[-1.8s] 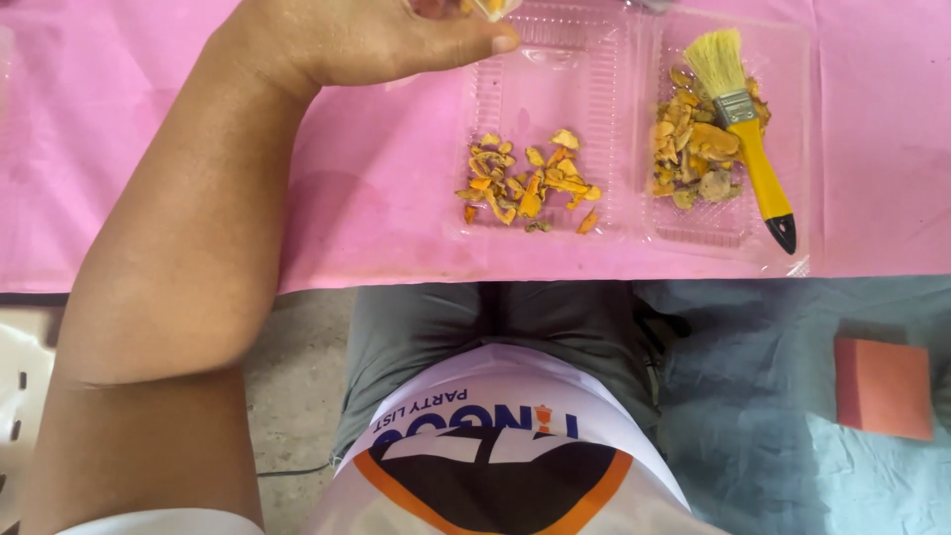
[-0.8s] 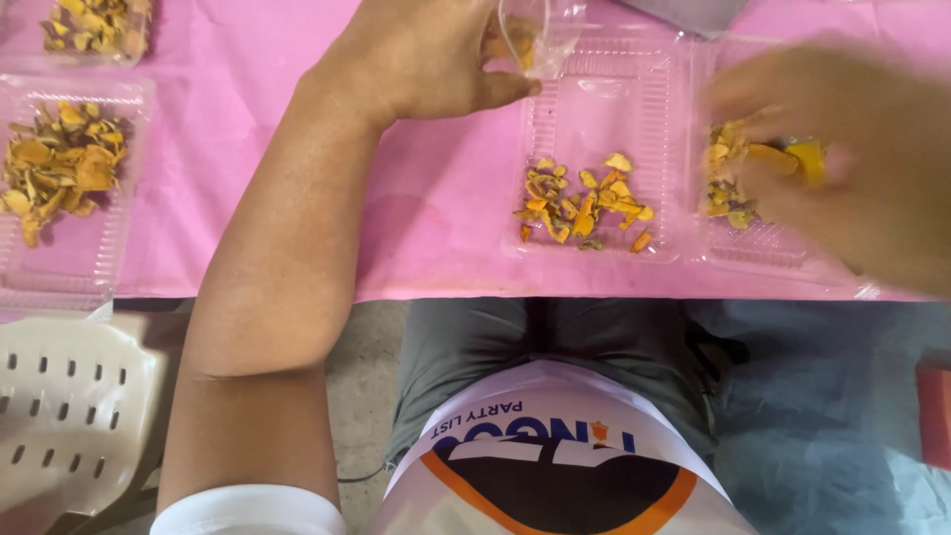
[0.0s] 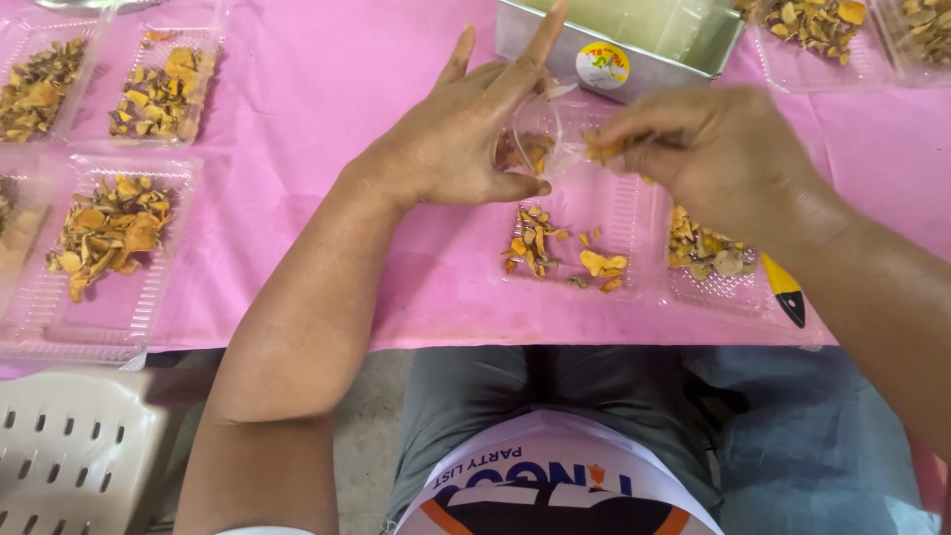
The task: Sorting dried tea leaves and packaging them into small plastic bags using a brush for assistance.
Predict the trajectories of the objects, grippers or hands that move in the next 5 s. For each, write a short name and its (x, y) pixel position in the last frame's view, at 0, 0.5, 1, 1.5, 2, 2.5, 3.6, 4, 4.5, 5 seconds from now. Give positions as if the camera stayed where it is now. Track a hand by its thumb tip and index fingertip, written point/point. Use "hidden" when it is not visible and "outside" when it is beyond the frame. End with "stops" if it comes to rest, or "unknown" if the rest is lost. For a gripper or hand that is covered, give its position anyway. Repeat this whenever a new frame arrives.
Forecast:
small clear plastic bag: (535, 141) (528, 136) (515, 120) (481, 159) (505, 219) (482, 81) (498, 136) (489, 132) (499, 140) (500, 155)
handful of dried orange slices: (603, 146) (559, 95) hidden hidden hidden hidden hidden hidden hidden hidden
left hand: (546, 201)/(558, 14) (564, 165)/outside (527, 120)/outside (468, 90)/(540, 72) (512, 152)/(576, 47) (372, 57)/(539, 0) (483, 128)/(577, 67) (480, 118)/(559, 85) (494, 129)/(569, 43) (481, 152)/(572, 60)
right hand: (613, 157)/(596, 136) (581, 108)/(546, 95) (569, 156)/(540, 121) (508, 110)/(510, 118) (546, 208)/(498, 218) (542, 74)/(498, 92) (561, 147)/(493, 136) (534, 129)/(495, 147) (544, 149)/(511, 175) (549, 157)/(517, 173)

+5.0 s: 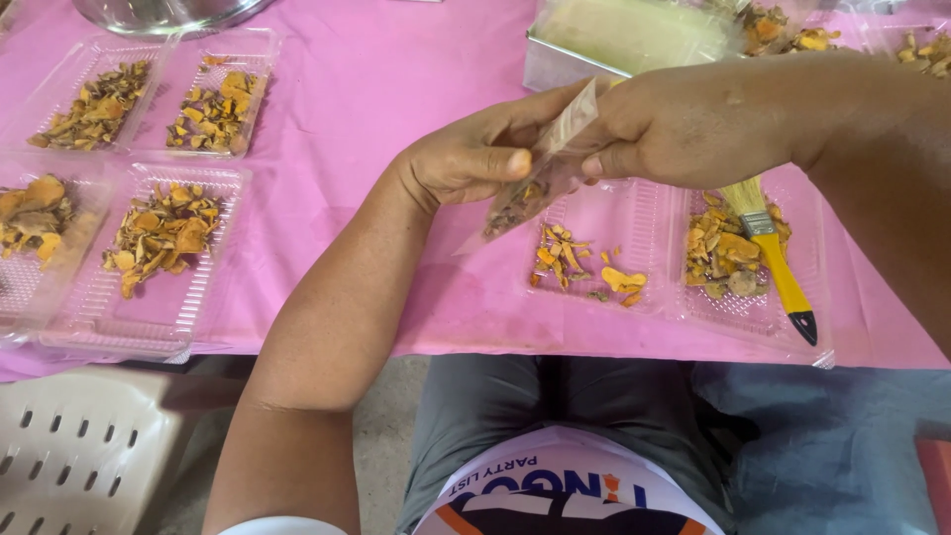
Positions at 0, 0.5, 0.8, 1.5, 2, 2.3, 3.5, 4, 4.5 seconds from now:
small clear plastic bag: (538, 171) (548, 127) (543, 142) (522, 124) (525, 127) (527, 128) (570, 144) (567, 146) (551, 132)
handful of dried orange slices: (580, 263) (580, 263) (580, 263) (580, 263) (559, 259) (565, 259) (584, 137) (590, 153) hidden
left hand: (527, 166)/(604, 91) (548, 189)/(585, 55) (554, 203)/(580, 76) (526, 178)/(536, 79) (526, 180)/(543, 80) (527, 182)/(544, 82) (571, 200)/(584, 83) (587, 200)/(581, 56) (590, 180)/(574, 21)
right hand: (583, 174)/(550, 188) (564, 141)/(522, 172) (582, 166)/(544, 195) (588, 271)/(552, 253) (592, 275)/(547, 263) (608, 278)/(539, 250) (590, 128)/(564, 117) (613, 139)/(589, 140) (591, 115)/(571, 107)

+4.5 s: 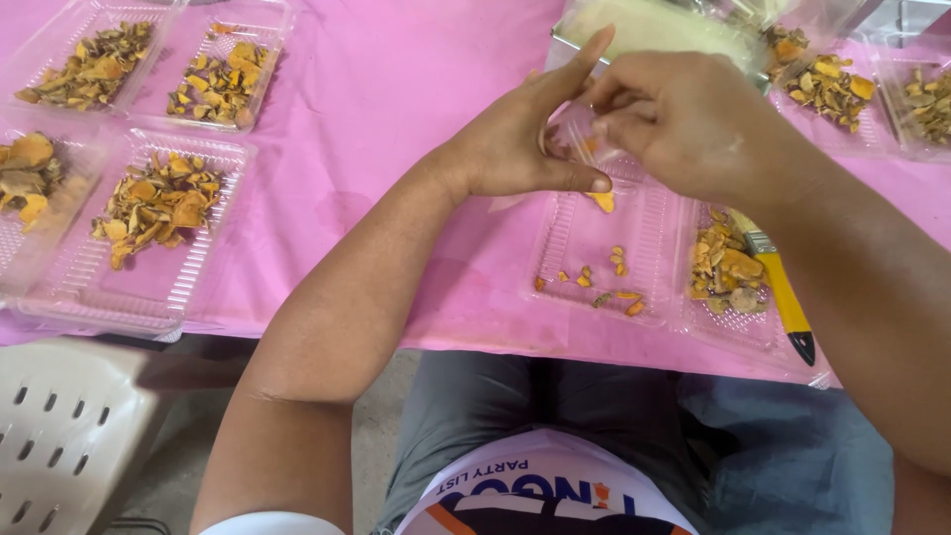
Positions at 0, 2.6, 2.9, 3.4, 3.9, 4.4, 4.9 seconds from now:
small clear plastic bag: (572, 138) (537, 136) (540, 141) (545, 148) (561, 128) (576, 123) (550, 140)
pinch of small dried orange bits: (597, 282) hidden (567, 280) (593, 289) (587, 294) (685, 72) hidden
left hand: (607, 191)/(607, 29) (525, 79)/(548, 61) (546, 89)/(569, 78) (568, 110)/(577, 107) (582, 136)/(593, 77) (585, 159)/(583, 27) (547, 94)/(571, 68)
right hand: (615, 125)/(595, 115) (575, 289)/(524, 279) (610, 284)/(540, 269) (629, 296)/(571, 269) (598, 302)/(584, 299) (684, 81)/(687, 51) (732, 95)/(714, 106)

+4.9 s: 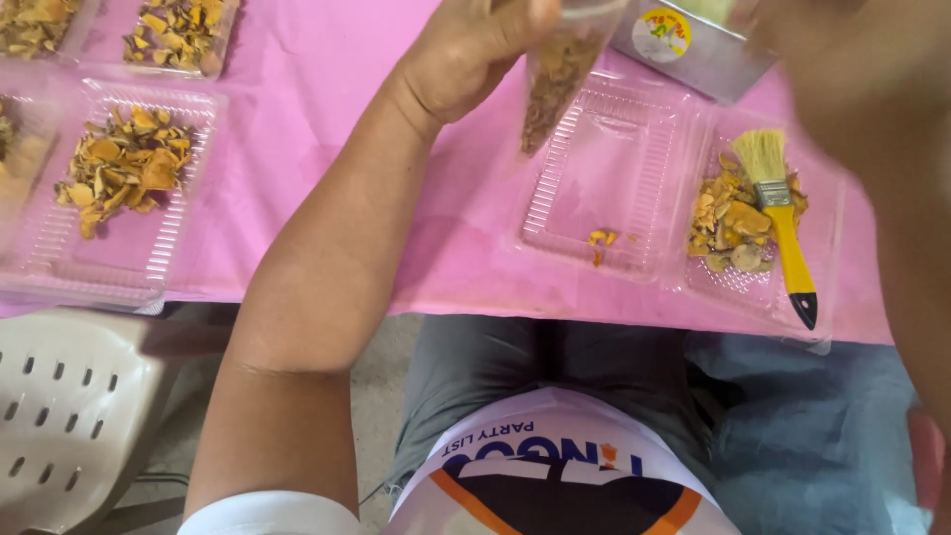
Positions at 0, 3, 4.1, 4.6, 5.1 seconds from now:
small clear plastic bag: (562, 71) (546, 62) (612, 79) (615, 19) (629, 37)
left hand: (558, 10)/outside outside (595, 13)/outside outside outside
right hand: (775, 9)/(753, 24) (593, 69)/(607, 63) (654, 48)/(624, 22) outside outside

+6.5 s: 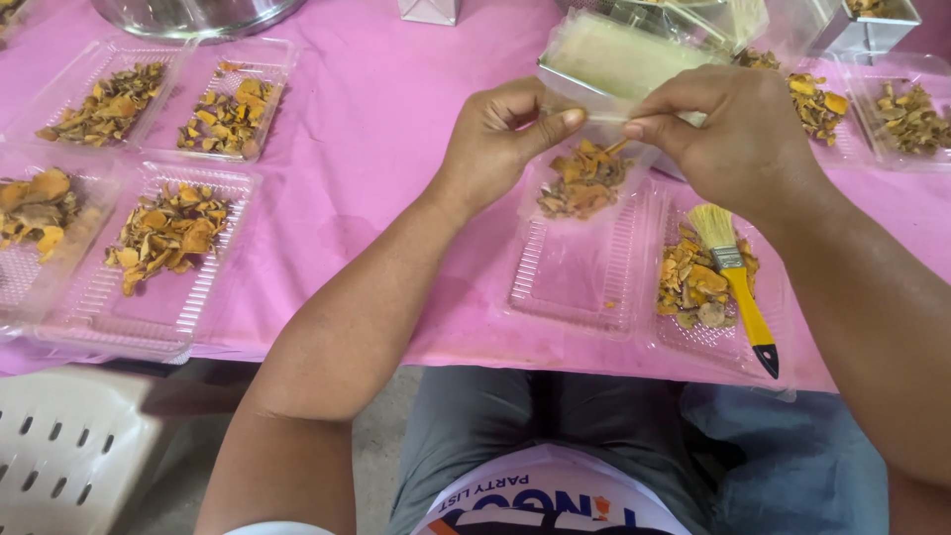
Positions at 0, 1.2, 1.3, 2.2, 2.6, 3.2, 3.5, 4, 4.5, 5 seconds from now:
small clear plastic bag: (587, 152) (583, 141) (579, 151) (621, 81) (644, 62) (675, 77) (678, 79) (684, 72) (665, 84) (697, 87)
left hand: (578, 119)/(581, 122) (529, 83)/(545, 74) (523, 100)/(565, 83) (572, 123)/(595, 58) (566, 123)/(557, 66) (590, 143)/(570, 59) (588, 135)/(568, 62) (607, 145)/(613, 107) (603, 144)/(619, 125) (622, 156)/(642, 125)
right hand: (627, 123)/(628, 118) (652, 105)/(675, 116) (656, 111)/(663, 115) (654, 133)/(644, 137) (652, 129)/(651, 116) (694, 23)/(657, 24) (724, 12)/(664, 30) (735, 23)/(696, 35) (681, 29)/(688, 41) (638, 94)/(706, 50)

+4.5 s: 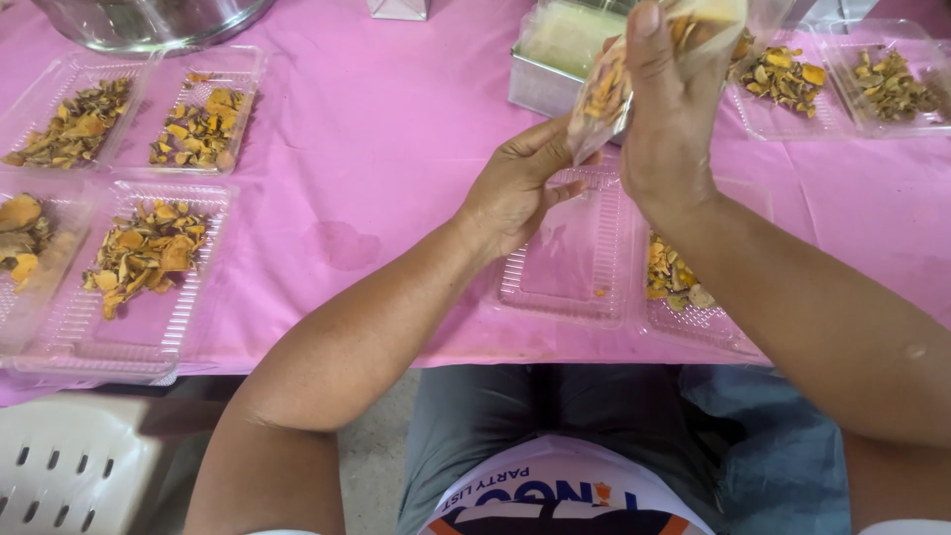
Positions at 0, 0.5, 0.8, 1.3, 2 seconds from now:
small clear plastic bag: (632, 71) (664, 73) (668, 69) (642, 83) (628, 71)
left hand: (576, 135)/(592, 114) (594, 147)/(615, 113) (596, 150)/(595, 102) (586, 141)/(594, 119) (574, 126)/(581, 110)
right hand: (639, 16)/(649, 27) (604, 84)/(670, 34) (607, 113)/(619, 61) (670, 117)/(681, 63) (681, 117)/(684, 106)

